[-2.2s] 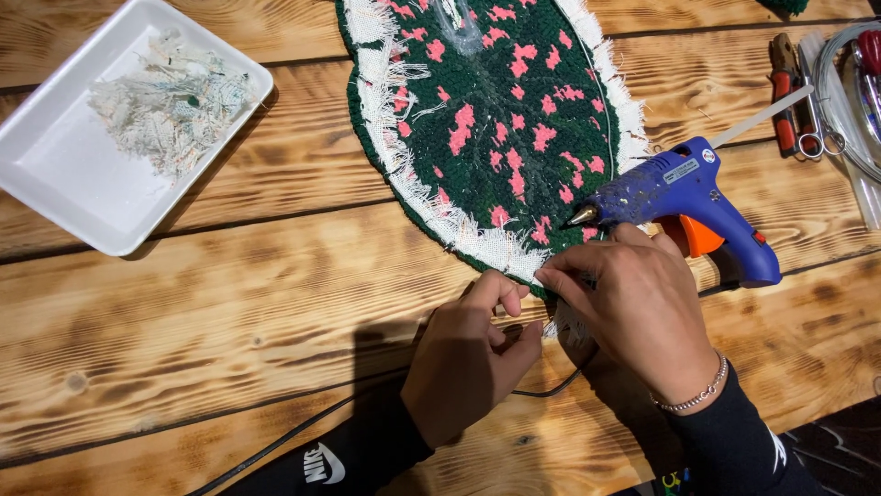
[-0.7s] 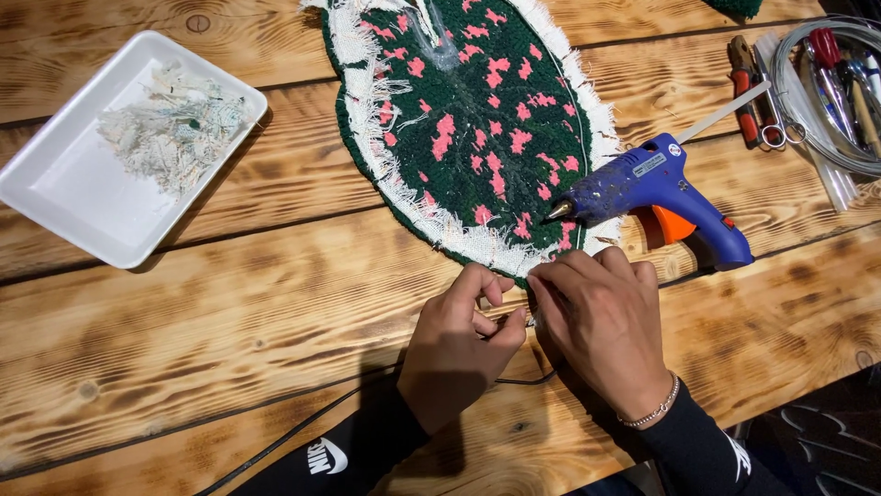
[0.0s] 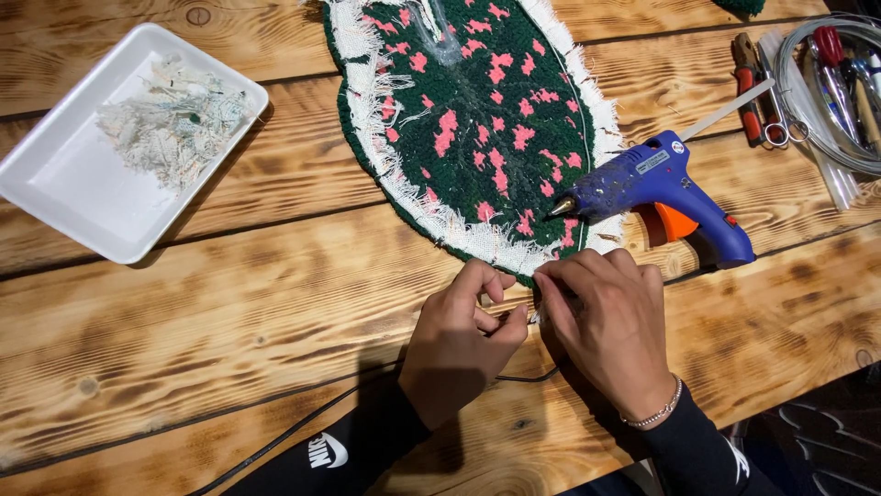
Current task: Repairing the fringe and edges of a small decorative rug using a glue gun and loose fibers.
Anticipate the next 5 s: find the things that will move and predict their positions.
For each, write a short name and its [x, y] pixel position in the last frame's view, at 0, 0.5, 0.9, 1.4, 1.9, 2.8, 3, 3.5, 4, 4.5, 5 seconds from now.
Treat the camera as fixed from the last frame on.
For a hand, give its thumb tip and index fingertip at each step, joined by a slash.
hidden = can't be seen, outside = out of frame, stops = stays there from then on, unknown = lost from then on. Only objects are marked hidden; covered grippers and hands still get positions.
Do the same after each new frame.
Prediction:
blue hot glue gun with orange trigger: [654, 182] [654, 182] [654, 182] [646, 184] [641, 182] [688, 184] [689, 185] [683, 189] stops
left hand: [522, 310]/[494, 301] [526, 308]/[496, 297] [510, 286]/[494, 271] [487, 276]/[492, 257] [496, 268]/[503, 252] [498, 271]/[501, 260] [499, 264]/[499, 258] [510, 265]/[501, 258] [508, 273]/[505, 262] [504, 262]/[495, 264] [496, 273]/[496, 270]
right hand: [538, 286]/[544, 274] [526, 280]/[532, 271] [530, 279]/[538, 273] [666, 229]/[701, 180] [668, 212]/[667, 203] [713, 223]/[700, 211] [715, 224]/[702, 214] [709, 228]/[695, 215] [704, 231]/[691, 217] [706, 234]/[692, 215] [710, 237]/[696, 222]

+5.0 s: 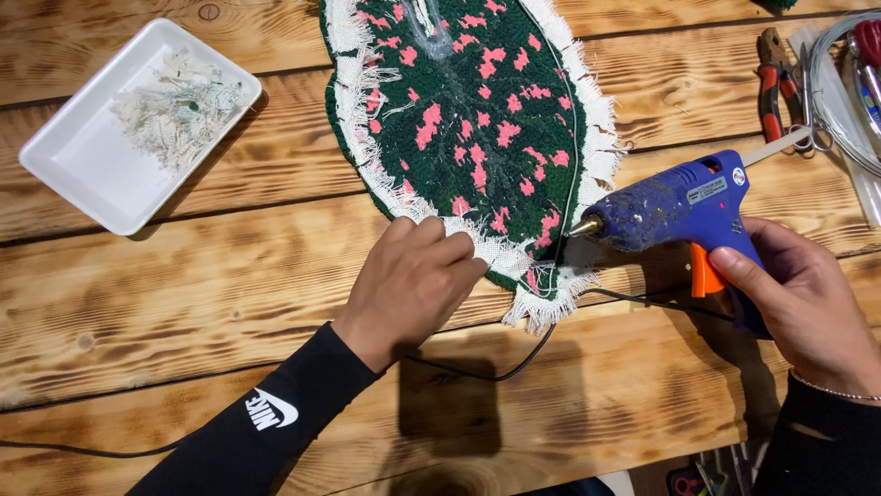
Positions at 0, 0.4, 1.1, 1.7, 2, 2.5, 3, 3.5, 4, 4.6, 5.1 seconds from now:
blue hot glue gun with orange trigger: [694, 208] [693, 210] [690, 216] [684, 218] [696, 215] [700, 213] [702, 212] [707, 211] [706, 200] [710, 230] [692, 252]
left hand: [475, 274]/[477, 272] [474, 277]/[476, 267] [483, 276]/[487, 265] [483, 279]/[490, 263] [501, 276]/[500, 259] [530, 281]/[532, 268] [520, 225]/[519, 220] [525, 221]/[518, 219] [544, 296]/[529, 288] [511, 193]/[501, 193] [486, 290]/[493, 269]
right hand: [719, 256]/[709, 239] [719, 257]/[708, 239] [713, 260]/[701, 242] [708, 263]/[697, 248] [718, 260]/[704, 248] [720, 258]/[707, 246] [720, 257]/[706, 247] [726, 256]/[710, 243] [728, 246]/[713, 239] [735, 273]/[725, 260] [716, 301]/[716, 276]

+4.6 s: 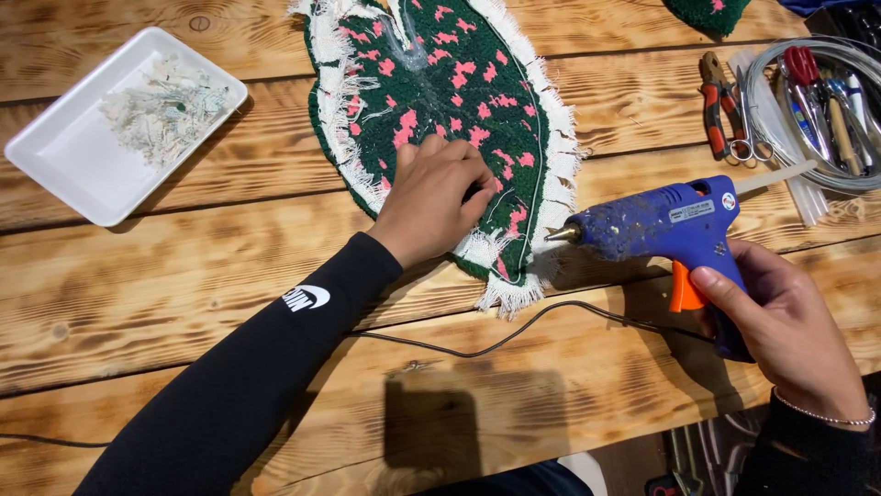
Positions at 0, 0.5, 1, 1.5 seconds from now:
blue hot glue gun with orange trigger: [679, 230] [663, 252] [670, 251] [652, 253]
left hand: [492, 194]/[483, 194] [467, 285]/[474, 264] [486, 269]/[473, 272] [469, 273]/[446, 275]
right hand: [701, 270]/[694, 259] [685, 297]/[686, 275] [692, 297]/[692, 275] [673, 294]/[680, 277]

